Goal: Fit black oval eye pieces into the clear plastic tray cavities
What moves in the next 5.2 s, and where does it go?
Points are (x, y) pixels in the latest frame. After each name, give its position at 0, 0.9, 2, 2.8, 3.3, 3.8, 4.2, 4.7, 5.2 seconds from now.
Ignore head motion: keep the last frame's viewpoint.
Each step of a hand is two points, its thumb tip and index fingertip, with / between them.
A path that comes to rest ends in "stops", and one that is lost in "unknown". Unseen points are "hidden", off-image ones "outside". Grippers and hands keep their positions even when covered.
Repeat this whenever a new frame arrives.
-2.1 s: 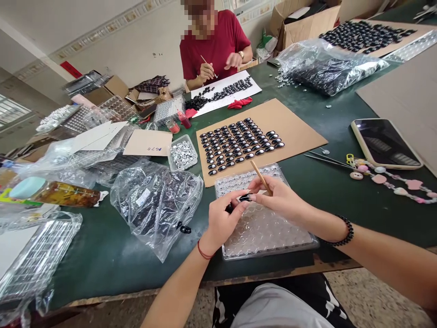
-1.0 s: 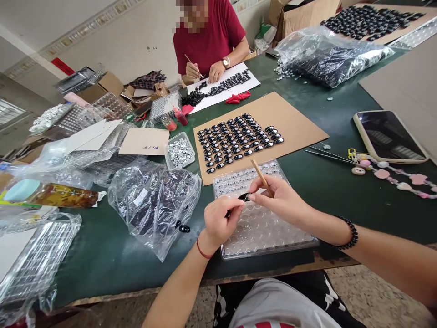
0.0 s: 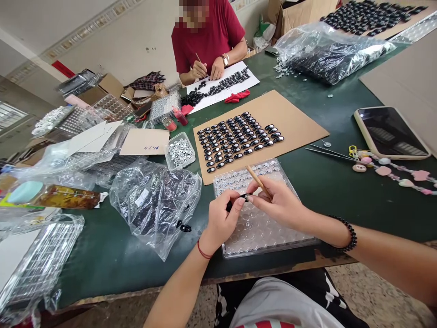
wooden picker stick: (258, 181) (287, 126) (274, 110) (265, 90) (238, 168) (264, 193) (269, 201) (286, 188) (291, 181)
black oval eye piece: (245, 198) (267, 145) (269, 122) hidden hidden hidden hidden hidden hidden
handful of black oval pieces: (229, 206) (216, 206) (224, 208) (210, 203) (214, 207) (233, 208) (232, 207) (219, 200) (226, 203)
left hand: (241, 200)/(242, 202) (222, 189)/(222, 188) (230, 189)/(239, 185) (212, 184)/(219, 183) (219, 185)/(225, 181) (244, 202)/(251, 194) (244, 201)/(247, 206) (233, 191)/(237, 191) (241, 197)/(245, 194)
right hand: (249, 198)/(250, 196) (269, 145)/(270, 142) (273, 118)/(273, 119) (258, 98)/(254, 112) (231, 176)/(244, 183) (248, 199)/(254, 203) (250, 202)/(257, 207) (261, 187)/(260, 195) (267, 182)/(265, 190)

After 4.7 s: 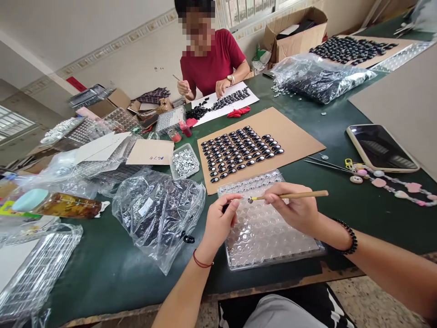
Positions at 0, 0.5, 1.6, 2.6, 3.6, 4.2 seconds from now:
wooden picker stick: (290, 196) (295, 189) (287, 206) (274, 219) (258, 185) (270, 149)
black oval eye piece: hidden (241, 203) (245, 210) (244, 209) (246, 210) (252, 165)
handful of black oval pieces: (225, 208) (232, 211) hidden hidden (238, 218) (220, 216)
left hand: (239, 199)/(242, 199) (247, 205)/(250, 202) (256, 214)/(253, 210) (250, 211)/(254, 204) (257, 214)/(257, 204) (227, 195)/(229, 188)
right hand: (267, 195)/(266, 202) (273, 190)/(271, 198) (265, 208)/(264, 213) (256, 217)/(257, 220) (254, 208)/(252, 203) (256, 163)/(257, 160)

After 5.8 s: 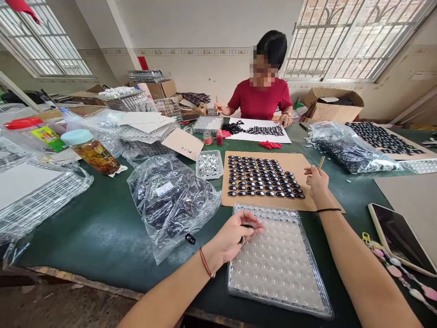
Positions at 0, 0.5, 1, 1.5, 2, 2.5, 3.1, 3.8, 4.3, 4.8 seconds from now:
wooden picker stick: (320, 165) (280, 202) (303, 214) (309, 215) (305, 230) (298, 237) (309, 229) (312, 226) (319, 228) (310, 239)
black oval eye piece: hidden hidden hidden hidden hidden hidden (261, 223) (243, 212) (254, 221) (260, 227)
handful of black oval pieces: (242, 239) (232, 227) (236, 227) (248, 229) (253, 230) (253, 230) (250, 226) (236, 223) hidden hidden
left hand: (253, 234)/(252, 220) (241, 226)/(237, 208) (245, 212)/(243, 208) (258, 216)/(262, 217) (267, 229)/(269, 220) (266, 229)/(265, 237) (270, 228)/(269, 223) (250, 215)/(252, 203) (258, 225)/(262, 225) (267, 233)/(269, 230)
right hand: (315, 163)/(306, 169) (268, 204)/(265, 213) (288, 211)/(281, 216) (297, 210)/(286, 216) (287, 226)/(281, 230) (282, 232)/(276, 236) (288, 225)/(281, 229) (297, 222)/(286, 226) (301, 222)/(289, 226) (287, 233)/(281, 237)

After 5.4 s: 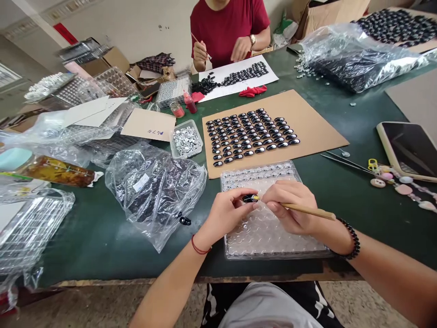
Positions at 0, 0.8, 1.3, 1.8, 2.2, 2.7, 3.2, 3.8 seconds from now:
wooden picker stick: (296, 207) (292, 211) (285, 214) (267, 172) (277, 115) (279, 104) (287, 85) (257, 177)
black oval eye piece: (249, 199) (248, 199) (245, 197) (248, 195) (259, 133) (275, 112) hidden hidden
black oval eye piece: hidden hidden hidden hidden (215, 198) (218, 181) (211, 179) (215, 185)
left hand: (259, 203)/(259, 194) (259, 203)/(261, 195) (255, 201)/(257, 196) (257, 200)/(259, 192) (220, 180)/(219, 174) (217, 184)/(216, 169) (211, 174)/(215, 170) (225, 185)/(231, 182)
right hand: (270, 204)/(266, 209) (265, 206)/(263, 212) (259, 206)/(260, 211) (253, 194)/(252, 187) (264, 133)/(263, 132) (279, 111)/(274, 112) (277, 89)/(265, 105) (244, 183)/(245, 189)

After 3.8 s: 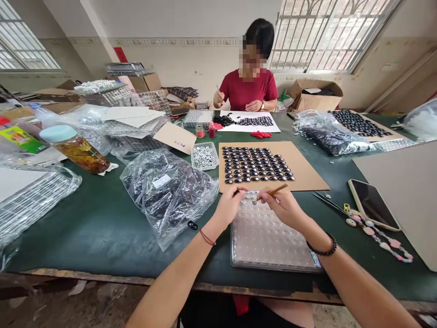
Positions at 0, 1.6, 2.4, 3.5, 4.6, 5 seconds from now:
wooden picker stick: (271, 192) (312, 189) (291, 222) (273, 192) stops
black oval eye piece: (237, 192) hidden (256, 217) (261, 214) (259, 209) (261, 206)
right hand: (261, 195)/(258, 201) (305, 185)/(294, 188) (277, 220)/(271, 224) (271, 202)/(269, 208) (266, 209)/(265, 207) (267, 207)/(266, 206)

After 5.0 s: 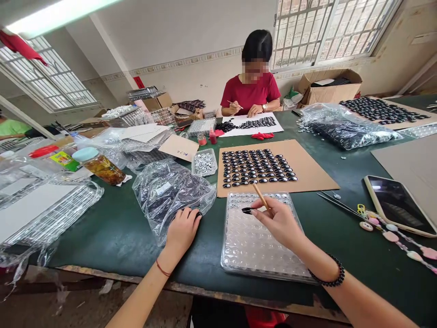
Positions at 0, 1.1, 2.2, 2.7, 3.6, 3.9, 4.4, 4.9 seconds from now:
wooden picker stick: (262, 198) (284, 161) (286, 132) (244, 196) (264, 212) (271, 210) (285, 215) (289, 223)
black oval eye piece: (247, 210) (273, 167) hidden hidden hidden hidden hidden hidden
small cluster of black oval pieces: hidden (204, 204) (211, 207) (207, 209) (230, 209) (222, 205) (229, 214) (222, 204)
left hand: (199, 217)/(198, 212) (208, 192)/(215, 196) (216, 196)/(220, 196) (216, 195)/(218, 200) (241, 206)/(242, 214) (236, 203)/(236, 210) (243, 216)/(246, 214) (236, 202)/(235, 205)
right hand: (253, 211)/(254, 210) (275, 171)/(274, 171) (280, 137)/(275, 143) (238, 198)/(237, 205) (252, 212)/(250, 214) (258, 209)/(255, 213) (270, 212)/(263, 213) (270, 217)/(263, 218)

